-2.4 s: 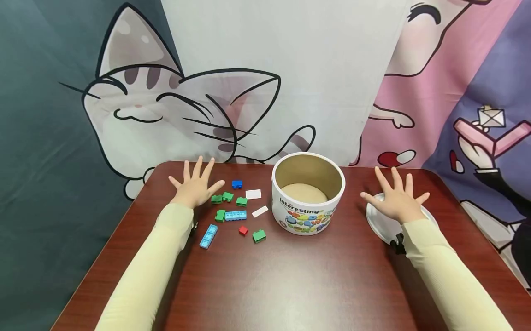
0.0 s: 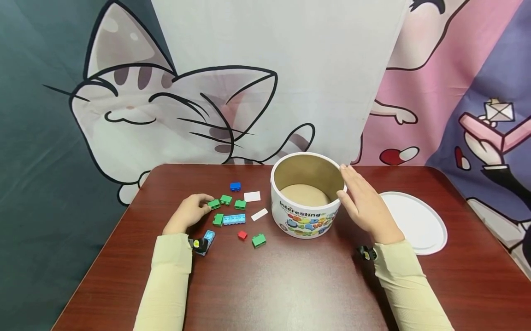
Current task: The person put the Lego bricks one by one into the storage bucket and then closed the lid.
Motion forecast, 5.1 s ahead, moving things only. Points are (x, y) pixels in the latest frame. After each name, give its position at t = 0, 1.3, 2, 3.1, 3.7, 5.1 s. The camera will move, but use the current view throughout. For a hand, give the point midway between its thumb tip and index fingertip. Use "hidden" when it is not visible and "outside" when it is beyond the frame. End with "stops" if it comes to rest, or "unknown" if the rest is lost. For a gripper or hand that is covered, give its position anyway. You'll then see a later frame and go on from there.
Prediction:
green Lego brick: (214, 203) (244, 189) (264, 186) (301, 169) (291, 191) (291, 191)
left hand: (210, 204) (241, 192) (260, 189) (300, 167) (281, 158) (236, 184)

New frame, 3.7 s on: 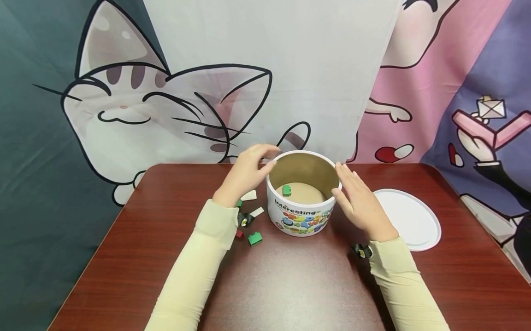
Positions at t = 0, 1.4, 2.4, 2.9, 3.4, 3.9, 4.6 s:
dark blue Lego brick: hidden (233, 185) (233, 182) (243, 175) (257, 165) (278, 163) (300, 168)
left hand: (276, 157) (231, 184) (232, 181) (243, 176) (256, 167) (277, 163) (299, 165)

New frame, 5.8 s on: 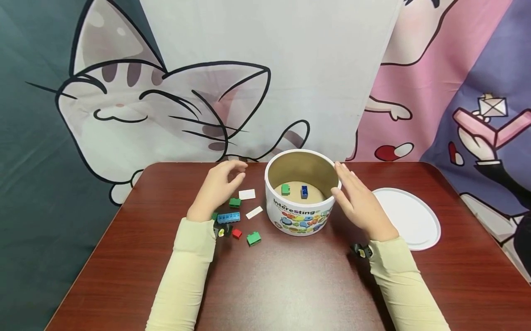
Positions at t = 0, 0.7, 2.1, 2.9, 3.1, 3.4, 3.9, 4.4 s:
green Lego brick: (221, 199) (221, 199) (223, 191) (239, 179) (244, 177) (253, 175) (270, 176) (288, 169)
left hand: (244, 170) (221, 187) (223, 189) (239, 178) (243, 176) (253, 174) (270, 176) (289, 169)

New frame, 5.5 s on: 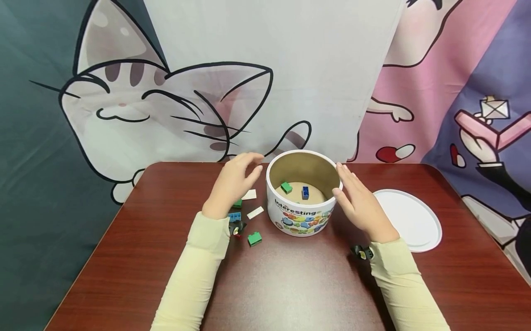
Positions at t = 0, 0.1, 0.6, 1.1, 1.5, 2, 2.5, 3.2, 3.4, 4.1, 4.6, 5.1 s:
wide white Lego plate: (250, 195) (250, 195) (250, 195) (250, 195) (252, 194) (253, 194) (252, 190) (255, 178) (256, 172) (276, 161) (294, 168) (293, 201)
left hand: (261, 163) (257, 166) (251, 180) (252, 190) (251, 194) (250, 193) (252, 190) (257, 177) (259, 171) (278, 159) (298, 167) (291, 163)

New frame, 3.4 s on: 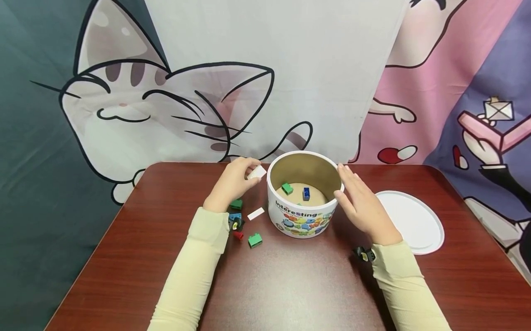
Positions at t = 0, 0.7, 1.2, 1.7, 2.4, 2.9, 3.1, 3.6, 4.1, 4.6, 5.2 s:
wide white Lego plate: (257, 173) (277, 162) (295, 169) (294, 202) stops
left hand: (260, 172) (279, 160) (299, 168) (292, 164) (259, 175) (235, 194) (227, 202) (214, 214) (212, 221) stops

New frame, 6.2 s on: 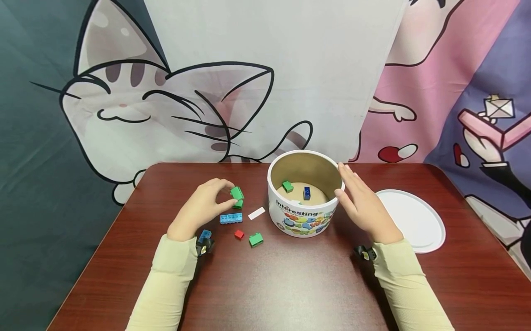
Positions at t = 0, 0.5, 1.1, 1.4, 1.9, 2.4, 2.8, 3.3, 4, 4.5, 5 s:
green Lego brick: (236, 193) (251, 189) (275, 175) (291, 173) (298, 189) stops
long light blue Lego brick: (204, 237) (204, 237) (204, 237) (204, 237) (204, 237) (204, 237) (204, 237) (204, 237) (201, 244) (201, 239) (217, 220)
left hand: (233, 197) (248, 193) (273, 178) (289, 176) (291, 166) (267, 168) (243, 187) (219, 216) (207, 235) (208, 229) (221, 210)

